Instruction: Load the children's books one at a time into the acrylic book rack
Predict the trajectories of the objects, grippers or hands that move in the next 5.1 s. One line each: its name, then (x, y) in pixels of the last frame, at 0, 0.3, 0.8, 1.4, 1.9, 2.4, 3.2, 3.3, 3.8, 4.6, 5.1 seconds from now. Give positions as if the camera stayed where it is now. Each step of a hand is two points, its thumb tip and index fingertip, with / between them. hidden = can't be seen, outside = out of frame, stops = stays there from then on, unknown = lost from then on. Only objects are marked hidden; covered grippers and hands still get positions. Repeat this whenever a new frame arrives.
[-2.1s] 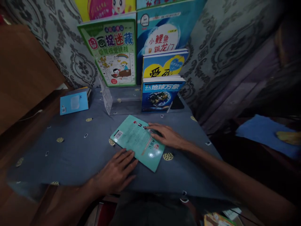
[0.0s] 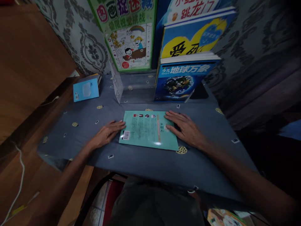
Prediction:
teal Journey to the West book: (147, 129) (149, 129) (149, 127) (148, 131) (172, 117) (152, 126) (151, 129) stops
left hand: (119, 131)/(127, 126) (121, 141)/(127, 137) (164, 135)/(166, 125) (161, 155)/(163, 145) (157, 113)/(148, 116) unknown
right hand: (167, 125)/(162, 116) (166, 125)/(161, 117) (169, 121)/(162, 113) (173, 132)/(166, 124) (180, 129)/(170, 119) (163, 116)/(164, 116) (139, 117)/(134, 109) (143, 117)/(138, 109) (163, 112)/(158, 106) stops

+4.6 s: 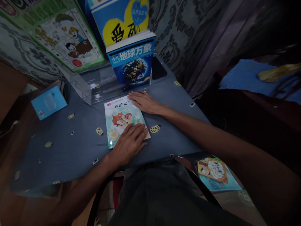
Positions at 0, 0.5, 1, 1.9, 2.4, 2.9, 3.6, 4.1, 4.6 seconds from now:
teal Journey to the West book: (125, 120) (125, 120) (125, 120) (123, 120) (124, 121) (126, 121) (132, 123) (122, 122) (109, 110)
left hand: (146, 142)/(149, 131) (145, 137)/(148, 131) (144, 141)/(148, 131) (112, 156)/(117, 149) (112, 137)/(113, 136) (111, 121)/(110, 117) (111, 112)/(112, 111) (94, 107)/(102, 102) (71, 99)/(83, 94)
right hand: (132, 102)/(127, 97) (133, 102)/(128, 99) (133, 108)/(128, 101) (145, 140)/(136, 116) (141, 130)/(135, 114) (129, 106)/(128, 97) (129, 107)/(127, 98) (128, 95)/(127, 85) (121, 95)/(122, 79)

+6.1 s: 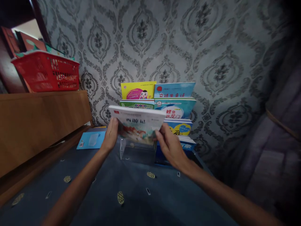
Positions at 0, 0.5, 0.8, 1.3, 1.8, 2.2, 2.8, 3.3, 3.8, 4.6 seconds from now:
teal Journey to the West book: (137, 124) (137, 109) (138, 111) (137, 113) (136, 117) stops
right hand: (155, 131)/(151, 128) (154, 115)/(151, 112) (151, 114)/(149, 109) (152, 111)/(150, 112) (153, 114)/(149, 100) (150, 115)/(147, 109) (146, 118)/(144, 115) (149, 120)/(145, 115) (145, 185)/(139, 186) (148, 190)/(141, 189)

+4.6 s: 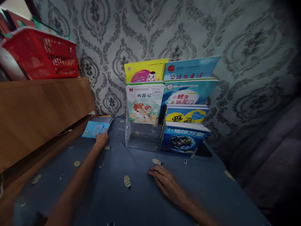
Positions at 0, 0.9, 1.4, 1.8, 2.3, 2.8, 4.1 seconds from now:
light blue book with a girl on the cover: (95, 129) (105, 158) (108, 166) (109, 170) (137, 191) (194, 203) (194, 191)
left hand: (107, 137)/(105, 129) (105, 177)/(111, 167) (100, 156)/(98, 149) (101, 159)/(102, 151) (123, 171)/(127, 160) (166, 178)/(166, 166) (162, 169)/(167, 168)
right hand: (154, 176)/(147, 174) (153, 177)/(147, 175) (153, 177)/(146, 176) (152, 177)/(146, 170) (166, 177)/(160, 165) (182, 166)/(174, 159) (176, 175)/(178, 163)

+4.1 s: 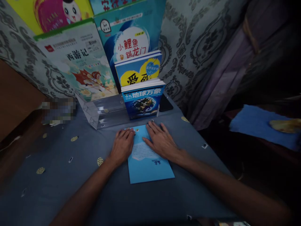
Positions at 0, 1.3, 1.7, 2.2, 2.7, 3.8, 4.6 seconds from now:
light blue book with a girl on the cover: (147, 153) (148, 152) (146, 153) (145, 151) (145, 151) (144, 152) (136, 162)
left hand: (132, 137)/(136, 134) (136, 139)/(135, 132) (143, 134)/(152, 128) (142, 134)/(151, 129) (143, 134)/(151, 129) (142, 135)/(149, 129) (122, 150)/(121, 150)
right hand: (144, 137)/(145, 125) (146, 138)/(144, 127) (151, 137)/(147, 122) (157, 144)/(150, 132) (165, 156)/(155, 146) (179, 182)/(165, 176) (165, 150)/(148, 149)

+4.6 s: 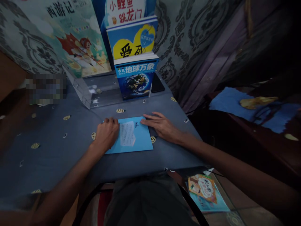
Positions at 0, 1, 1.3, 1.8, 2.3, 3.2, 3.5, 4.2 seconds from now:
light blue book with a girl on the cover: (128, 134) (127, 135) (124, 134) (126, 124) (124, 123) (130, 128) stops
left hand: (115, 124)/(115, 126) (130, 152)/(127, 131) (127, 149)/(130, 139) (112, 132)/(114, 136) (103, 110)/(107, 118) (119, 115)/(121, 114) (118, 115)/(120, 114) (129, 115)/(132, 113)
right hand: (154, 124)/(139, 123) (154, 144)/(141, 138) (146, 146)/(138, 137) (140, 126)/(139, 122) (135, 113)/(135, 117) (131, 118)/(128, 117) (129, 117)/(124, 114) (139, 110)/(132, 107)

